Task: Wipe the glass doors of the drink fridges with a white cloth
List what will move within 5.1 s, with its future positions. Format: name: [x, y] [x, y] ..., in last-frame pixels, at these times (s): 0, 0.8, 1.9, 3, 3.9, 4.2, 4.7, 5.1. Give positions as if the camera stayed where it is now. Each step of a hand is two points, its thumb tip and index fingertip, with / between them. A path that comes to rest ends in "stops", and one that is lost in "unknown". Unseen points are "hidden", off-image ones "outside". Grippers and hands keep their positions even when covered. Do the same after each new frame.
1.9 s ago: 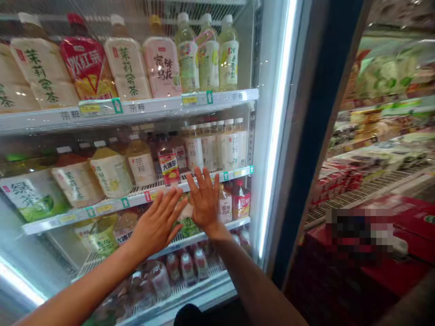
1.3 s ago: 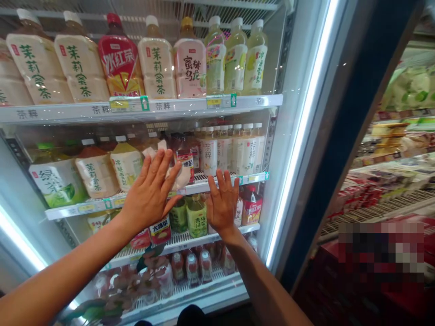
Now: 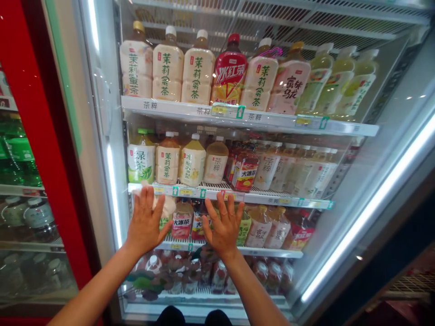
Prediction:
white cloth: [156, 205] [173, 195] [249, 218] [257, 228] [205, 196] [178, 216] [155, 197] [157, 203]
left hand: [172, 219]/[163, 198] [184, 220]/[181, 197] [246, 240]/[264, 216] [254, 243]/[275, 220] [210, 220]/[219, 196] [187, 227]/[188, 202] [169, 217]/[160, 193] [169, 223]/[164, 199]
right hand: [205, 214]/[207, 199] [206, 216]/[206, 200] [271, 223]/[288, 211] [273, 224]/[286, 210] [238, 207]/[253, 191] [220, 210]/[232, 196] stops

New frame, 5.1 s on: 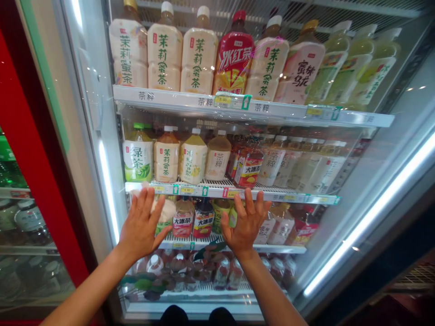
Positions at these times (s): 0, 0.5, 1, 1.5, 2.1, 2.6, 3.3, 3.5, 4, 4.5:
white cloth: [156, 205] [197, 193] [237, 202] [265, 216] [265, 162] [253, 189] [183, 161] [189, 180] [212, 161] [258, 194]
left hand: [170, 225]/[163, 200] [207, 216]/[207, 189] [241, 224]/[255, 196] [265, 235]/[285, 208] [268, 202]/[289, 170] [253, 206]/[271, 173] [202, 199]/[200, 165] [199, 204]/[202, 174] [225, 198]/[229, 165] [257, 210]/[280, 179]
right hand: [224, 211]/[237, 196] [225, 213]/[238, 196] [271, 212]/[293, 198] [278, 218]/[295, 201] [281, 219]/[298, 202] [273, 200]/[299, 179] [256, 185]/[275, 163] [256, 186]/[273, 164] [257, 187]/[277, 165] [271, 195]/[293, 173]

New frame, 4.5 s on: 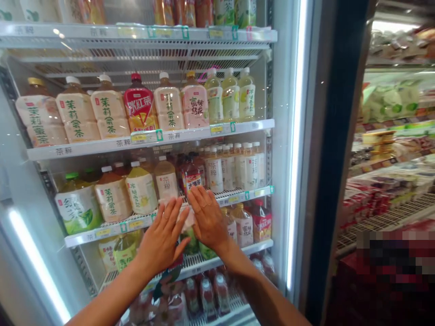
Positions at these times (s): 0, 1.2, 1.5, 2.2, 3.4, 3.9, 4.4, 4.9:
white cloth: [182, 216] [186, 217] [158, 187] [108, 193] [177, 234] [198, 244] [192, 254] [175, 239]
left hand: [191, 229]/[190, 200] [194, 235]/[197, 203] [178, 215]/[170, 182] [142, 225]/[121, 195] [186, 258]/[184, 230] [201, 266]/[204, 238] [200, 272]/[206, 246] [182, 262]/[184, 233]
right hand: [195, 213]/[192, 193] [214, 209]/[215, 192] [189, 195]/[195, 172] [179, 200]/[180, 179] [194, 251]/[190, 233] [211, 246]/[209, 229] stops

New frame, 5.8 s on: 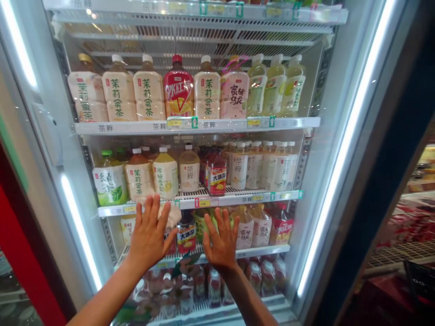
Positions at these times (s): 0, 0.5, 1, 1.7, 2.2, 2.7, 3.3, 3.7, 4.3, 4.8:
white cloth: [163, 211] [163, 249] [173, 259] [182, 228] [176, 254] [152, 237] [166, 231] [175, 227] [185, 234] [184, 216]
left hand: [177, 235]/[168, 211] [175, 262]/[169, 238] [179, 266]/[179, 244] [194, 245]/[192, 222] [181, 262]/[183, 239] [166, 252]/[160, 226] unknown

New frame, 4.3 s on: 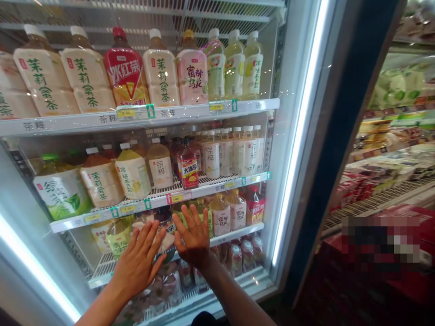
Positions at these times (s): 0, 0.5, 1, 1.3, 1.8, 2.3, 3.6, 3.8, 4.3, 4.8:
white cloth: [152, 237] [149, 219] [129, 226] [117, 236] [101, 247] [137, 253] [183, 173] [153, 198] [147, 208] [187, 211]
left hand: [168, 249]/[165, 224] [167, 239]/[156, 214] [145, 244]/[131, 222] [134, 252]/[119, 231] [125, 260]/[105, 243] [154, 264]/[143, 242] [161, 217]/[159, 205] [121, 194]/[101, 169] [120, 199]/[105, 176] [148, 251]/[144, 239]
right hand: [180, 231]/[173, 216] [181, 231]/[174, 217] [183, 230]/[175, 217] [182, 231]/[175, 218] [181, 231]/[174, 219] [181, 230]/[175, 217] [193, 194]/[179, 177] [170, 212]/[149, 199] [149, 222]/[125, 212] [187, 228]/[175, 214]

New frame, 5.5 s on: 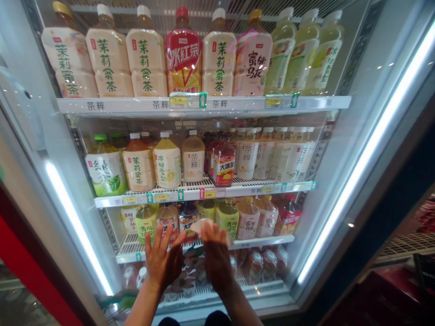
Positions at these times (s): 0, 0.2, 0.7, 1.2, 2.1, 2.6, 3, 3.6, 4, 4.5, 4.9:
white cloth: [206, 229] [287, 222] [280, 214] [286, 217] [216, 226] [203, 225] [205, 241] [204, 207] [213, 217] [231, 203] [240, 215]
right hand: [213, 247]/[205, 230] [266, 234]/[281, 218] [262, 229]/[275, 211] [269, 231]/[283, 214] [218, 246]/[211, 230] [200, 242]/[193, 225] [208, 249]/[201, 233] [205, 230]/[200, 215] [218, 240]/[210, 223] [232, 230]/[228, 210] [238, 238]/[237, 221]

